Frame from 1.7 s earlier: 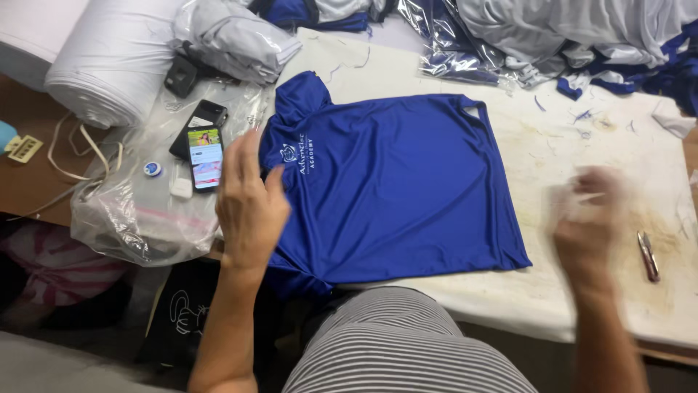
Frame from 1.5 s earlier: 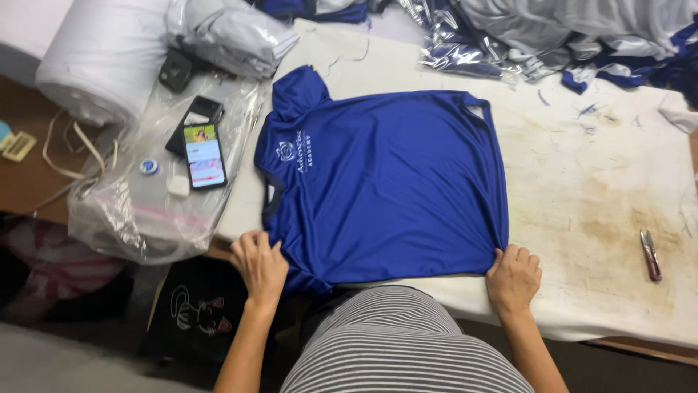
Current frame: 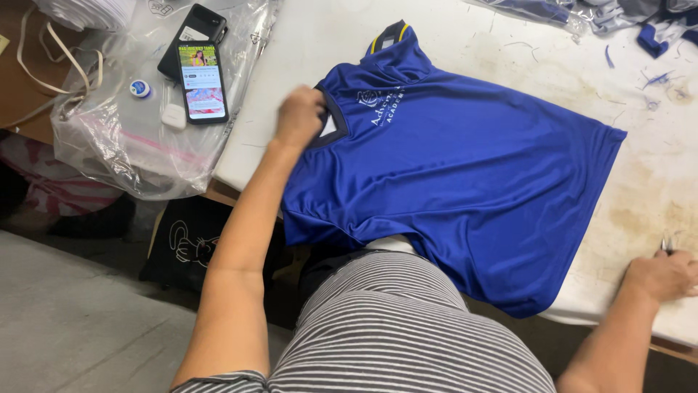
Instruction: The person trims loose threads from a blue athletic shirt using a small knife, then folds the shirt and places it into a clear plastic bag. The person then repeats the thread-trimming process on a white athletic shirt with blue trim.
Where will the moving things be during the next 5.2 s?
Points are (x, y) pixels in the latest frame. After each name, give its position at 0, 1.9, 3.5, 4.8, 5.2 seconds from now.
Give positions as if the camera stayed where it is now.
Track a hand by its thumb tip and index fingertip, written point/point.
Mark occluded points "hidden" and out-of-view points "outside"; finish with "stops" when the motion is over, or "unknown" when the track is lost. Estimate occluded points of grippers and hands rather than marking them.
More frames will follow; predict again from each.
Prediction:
blue athletic shirt: (447, 175) outside outside outside hidden
red-handled thread snips: (666, 248) outside outside hidden hidden
right hand: (667, 250)/(675, 249) outside outside unknown

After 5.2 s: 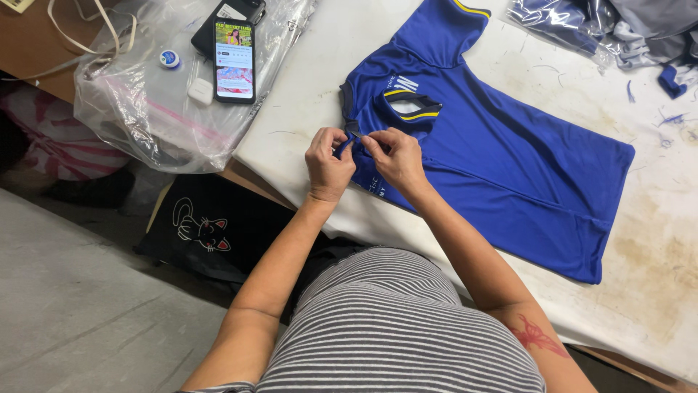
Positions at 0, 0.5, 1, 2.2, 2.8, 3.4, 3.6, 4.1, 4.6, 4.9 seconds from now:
blue athletic shirt: (485, 169) (493, 177) (500, 173) (481, 127) (534, 124) (524, 172) (534, 186) (525, 170) (518, 159) (525, 167)
red-handled thread snips: (368, 141) (383, 144) (392, 135) (420, 81) (696, 241) outside stops
left hand: (349, 140)/(343, 138) (356, 140)/(345, 143) (363, 146)/(356, 144) (326, 40)/(313, 23) (367, 147)/(369, 125) (398, 136)/(417, 121) (429, 131)/(455, 128) (424, 98)/(433, 104) (459, 25)/(457, 35) (457, 86)/(478, 42)
right hand: (366, 138)/(371, 137) (375, 143)/(377, 140) (382, 129)/(383, 127) (409, 92)/(417, 90) (667, 238)/(684, 240) (581, 200)/(592, 185) (479, 150)/(488, 124) (472, 146)/(483, 139) (457, 116)/(467, 110) (473, 106)/(480, 83)

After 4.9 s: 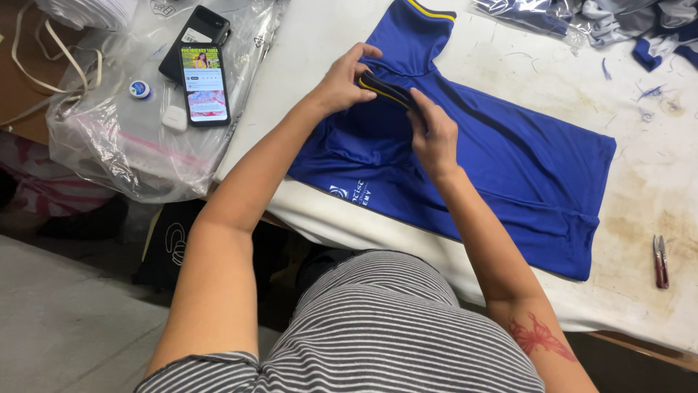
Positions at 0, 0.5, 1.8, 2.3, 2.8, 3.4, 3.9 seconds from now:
blue athletic shirt: (458, 164) (461, 154) (500, 161) (522, 107) (564, 105) (507, 200) (511, 186)
left hand: (386, 99)/(396, 57) (310, 169)/(305, 158) (290, 146)/(265, 126) outside outside (410, 82)/(388, 95) (389, 72)/(396, 54)
right hand: (407, 113)/(407, 93) (577, 229)/(596, 227) (675, 262)/outside outside outside (657, 201)/(665, 203) (665, 202)/(672, 207)

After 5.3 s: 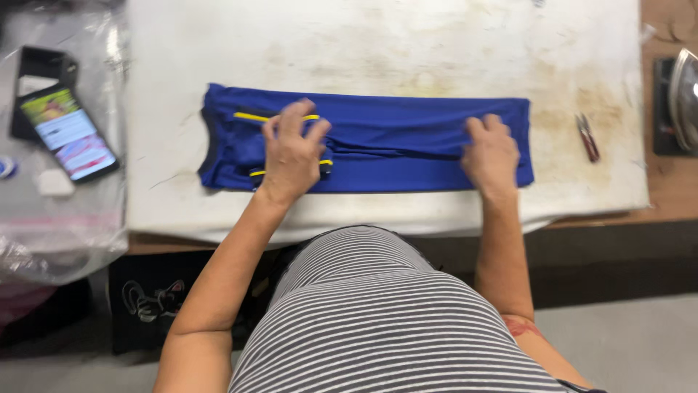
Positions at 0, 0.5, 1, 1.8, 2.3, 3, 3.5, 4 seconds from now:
blue athletic shirt: (369, 142) (410, 169) (392, 176) (370, 197) (376, 214) (269, 292) (147, 304) (282, 252)
left hand: (310, 147)/(318, 122) (364, 172)/(365, 158) (429, 196)/(436, 157) (429, 191)/(437, 157) (413, 200)/(419, 167) (379, 225)/(348, 159) (214, 226)/(177, 216) (267, 218)/(284, 200)
right hand: (461, 148)/(462, 127) (558, 159)/(555, 156) (536, 159)/(560, 165) (503, 163)/(514, 158) (486, 167)/(501, 172) (357, 176)/(373, 167) (158, 186)/(163, 152) (391, 175)/(389, 164)

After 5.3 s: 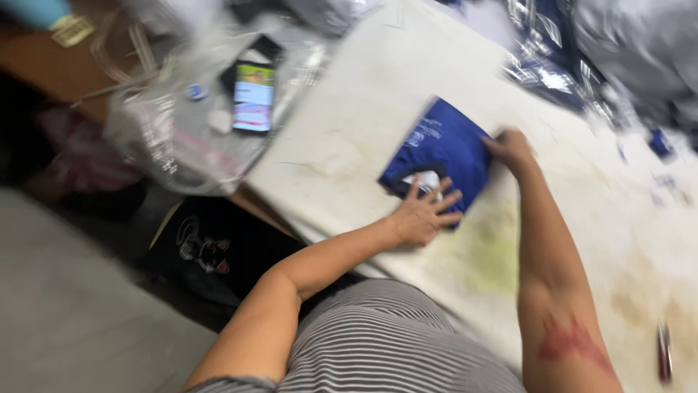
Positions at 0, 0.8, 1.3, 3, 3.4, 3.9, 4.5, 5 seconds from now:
blue athletic shirt: (440, 158) (415, 230) stops
small clear plastic bag: hidden hidden hidden outside (255, 123) (317, 122) (344, 47) (347, 86)
left hand: (438, 229)/(465, 212) (63, 26)/(59, 24) (47, 56)/(41, 51) (267, 81)/(284, 42) (287, 0)/outside (280, 27)/(274, 25) (333, 107)/(323, 112) (371, 164)/(364, 160)

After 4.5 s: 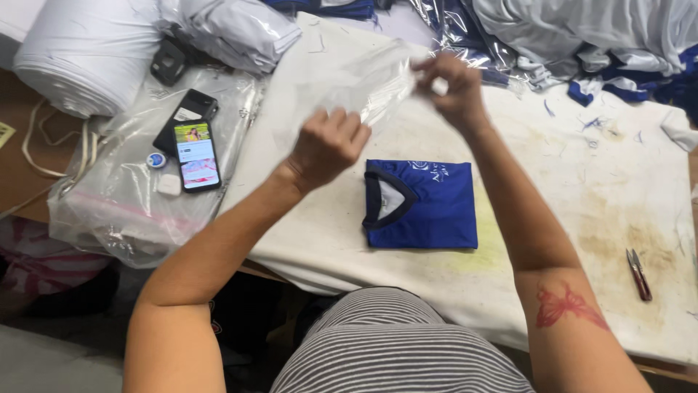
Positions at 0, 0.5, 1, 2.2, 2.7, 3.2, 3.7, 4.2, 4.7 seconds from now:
blue athletic shirt: (421, 205) (421, 205) (421, 205) (463, 255) (442, 215) (443, 215) (438, 193) (425, 180) (356, 132)
small clear plastic bag: (354, 93) (353, 114) (357, 114) (369, 117) (371, 107) (353, 127) (349, 124) (354, 118) (346, 106)
left hand: (355, 130)/(350, 135) (382, 161)/(377, 160) (358, 171)/(357, 161) (400, 191)/(430, 178) (394, 188)/(403, 179) (393, 200)/(391, 162) (382, 196)/(406, 164) (390, 205)/(406, 158) (363, 188)/(392, 152)
right hand: (399, 79)/(409, 75) (419, 140)/(420, 133) (410, 145)/(406, 141) (447, 218)/(454, 200) (431, 170)/(431, 149) (434, 177)/(428, 154) (426, 143)/(449, 125) (410, 201)/(401, 168) (355, 151)/(335, 125)

